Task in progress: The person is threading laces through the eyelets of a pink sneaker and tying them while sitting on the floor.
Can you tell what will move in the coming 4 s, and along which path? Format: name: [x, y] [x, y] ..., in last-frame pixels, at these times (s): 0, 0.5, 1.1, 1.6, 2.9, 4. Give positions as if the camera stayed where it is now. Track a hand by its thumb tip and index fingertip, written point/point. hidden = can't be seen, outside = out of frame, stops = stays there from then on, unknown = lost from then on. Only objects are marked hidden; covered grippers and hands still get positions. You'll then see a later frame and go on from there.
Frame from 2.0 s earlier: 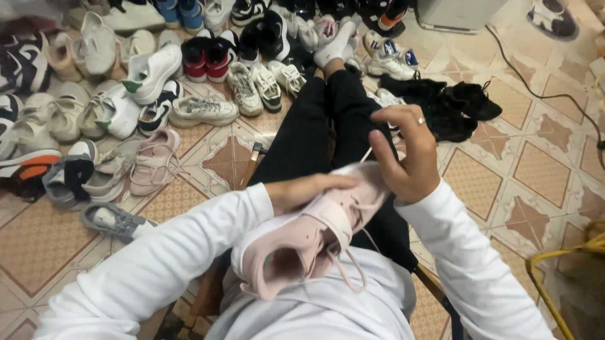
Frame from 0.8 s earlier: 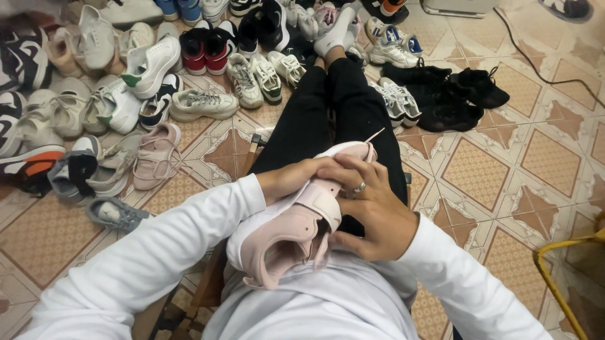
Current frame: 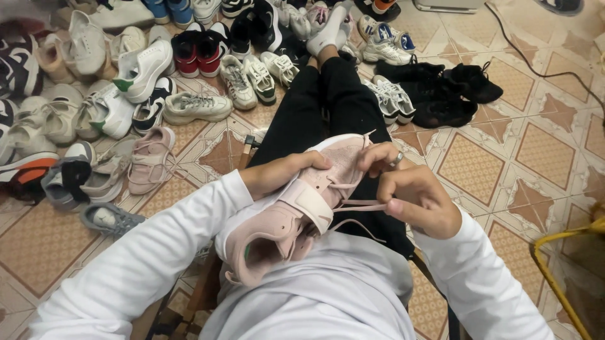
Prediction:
pink shoelace: [354, 205] [390, 195] [467, 171] [470, 163] hidden [351, 206]
left hand: [341, 161]/[330, 180] [322, 158]/[337, 167] [321, 165]/[332, 177] [323, 169]/[329, 180] [336, 171]/[330, 169] [337, 165]/[321, 155]
right hand: [387, 210]/[391, 216] [463, 182]/[455, 194] [594, 136]/[574, 157] [596, 127]/[596, 131] unknown

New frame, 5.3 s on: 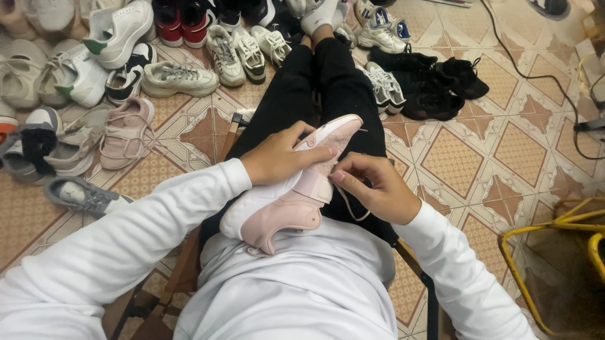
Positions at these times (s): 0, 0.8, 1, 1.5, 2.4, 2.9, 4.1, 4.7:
pink sneaker with strap: [291, 184] [290, 183] [291, 183] [299, 166] [302, 173] [305, 178] [299, 160] [291, 137]
pink shoelace: [343, 192] [342, 190] [342, 189] [343, 159] [345, 163] [353, 171] [338, 152] [336, 139]
left hand: [333, 150]/[315, 136] [332, 151]/[314, 137] [332, 150]/[315, 135] [328, 128]/[316, 110] [335, 144]/[326, 116] [341, 147]/[331, 118] [318, 123]/[312, 103] [296, 115]/[296, 82]
right hand: [336, 177]/[332, 186] [326, 176]/[331, 173] [327, 177]/[338, 172] [337, 166]/[344, 164] [328, 177]/[329, 170] [329, 183]/[333, 173] [343, 161]/[349, 161] [363, 141]/[350, 133]

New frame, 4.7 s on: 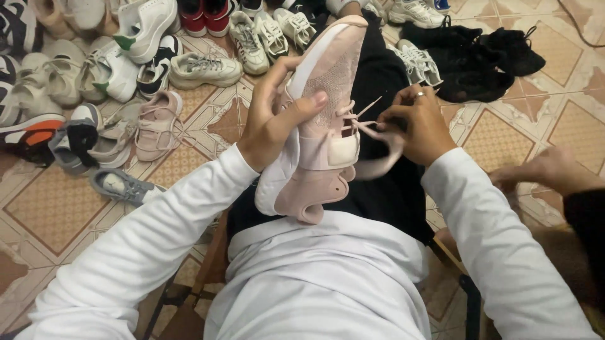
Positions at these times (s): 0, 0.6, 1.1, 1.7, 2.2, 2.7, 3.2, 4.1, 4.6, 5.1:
pink sneaker with strap: [314, 127] [317, 130] [318, 129] [309, 132] [311, 150] [321, 134] [327, 140] [332, 148] [339, 156] [344, 160]
pink shoelace: [364, 127] [358, 139] [355, 143] [351, 142] [348, 162] [355, 143] [360, 147] [363, 159] [357, 175] [347, 182]
left hand: [318, 105]/[318, 68] [323, 115]/[326, 71] [305, 111]/[311, 60] [282, 104]/[306, 76] [282, 125]/[311, 100] [318, 112]/[307, 60] [330, 126]/[317, 69] [349, 158]/[353, 88] [360, 182]/[363, 98] [360, 179]/[352, 97]
right hand: [394, 129]/[379, 120] [387, 126]/[385, 122] [407, 119]/[403, 116] [426, 121]/[427, 118] [422, 129]/[422, 126] [383, 130]/[363, 136] [366, 156]/[363, 157] [374, 173]/[378, 180] [364, 190]/[345, 194] [342, 212]/[334, 206]

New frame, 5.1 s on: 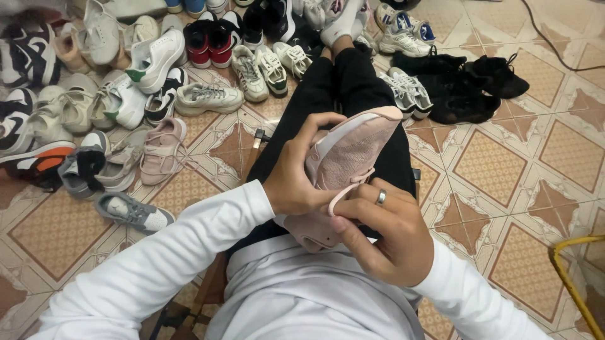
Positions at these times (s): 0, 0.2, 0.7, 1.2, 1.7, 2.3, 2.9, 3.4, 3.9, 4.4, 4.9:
pink sneaker with strap: [337, 176] [340, 177] [334, 172] [319, 153] [321, 156] [324, 160] [336, 169] [339, 170] [338, 168] [338, 168] [337, 173]
pink shoelace: [340, 195] [338, 194] [336, 170] [332, 140] [327, 140] [325, 145] [322, 175] [327, 187] [323, 165] [336, 155] [335, 159]
left hand: [353, 192]/[342, 120] [352, 193]/[343, 125] [323, 148]/[341, 121] [272, 92]/[313, 96] [261, 85]/[322, 98] [255, 87]/[327, 98] [298, 97]/[354, 117] [351, 179]/[356, 114] [362, 168]/[353, 107] [341, 132]/[347, 111] [334, 132]/[354, 134]
right hand: [336, 223]/[329, 217] [331, 229]/[331, 224] [362, 193]/[359, 203] [374, 165]/[367, 172] [379, 172]/[376, 177] [378, 168]/[372, 171] [362, 179]/[353, 176] [368, 176]/[358, 180] [362, 177]/[350, 176] [357, 178]/[349, 175] [359, 179]/[356, 177]

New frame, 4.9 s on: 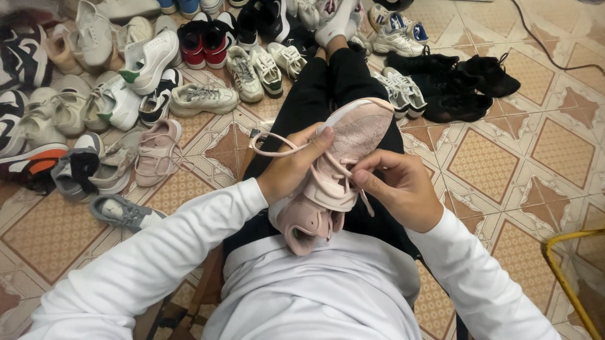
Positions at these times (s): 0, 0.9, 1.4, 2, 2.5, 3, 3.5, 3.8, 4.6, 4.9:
pink shoelace: [328, 159] [333, 180] [333, 180] [331, 164] [330, 164] [330, 164] [336, 165] stops
left hand: [326, 133]/[346, 134] [353, 188]/[358, 145] [349, 189]/[355, 159] [349, 174]/[347, 146] [355, 163]/[349, 137] [354, 165]/[349, 139] [350, 164]/[349, 139] [343, 161]/[343, 139] [345, 156]/[349, 132] [335, 150]/[345, 133]
right hand: [352, 177]/[349, 176] [350, 189]/[343, 189] [350, 186]/[344, 186] [346, 176]/[349, 168] [346, 168]/[347, 162] [348, 165]/[348, 162] [358, 160]/[353, 161] [360, 158]/[356, 158] [365, 162]/[360, 160] [369, 160]/[364, 160]

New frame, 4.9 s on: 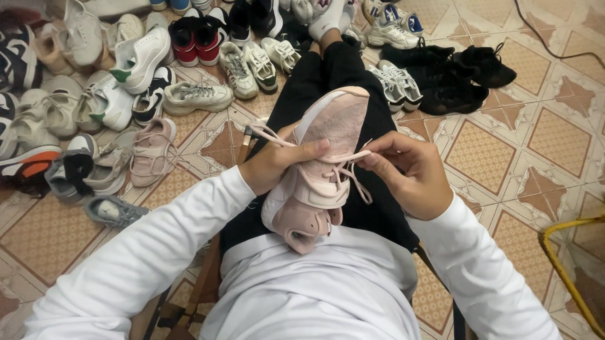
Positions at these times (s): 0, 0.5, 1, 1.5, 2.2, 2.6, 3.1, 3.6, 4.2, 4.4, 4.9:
left hand: [330, 146]/[340, 128] [324, 142]/[338, 130] [321, 142]/[334, 129] stops
right hand: [365, 156]/[360, 156] [357, 165]/[353, 160] [350, 179]/[353, 172] [343, 179]/[345, 168] [340, 177]/[346, 166] [342, 179]/[348, 171] [343, 179]/[349, 172] [341, 174]/[344, 165] [339, 174]/[344, 165] [339, 172]/[345, 165] [342, 172]/[348, 163]

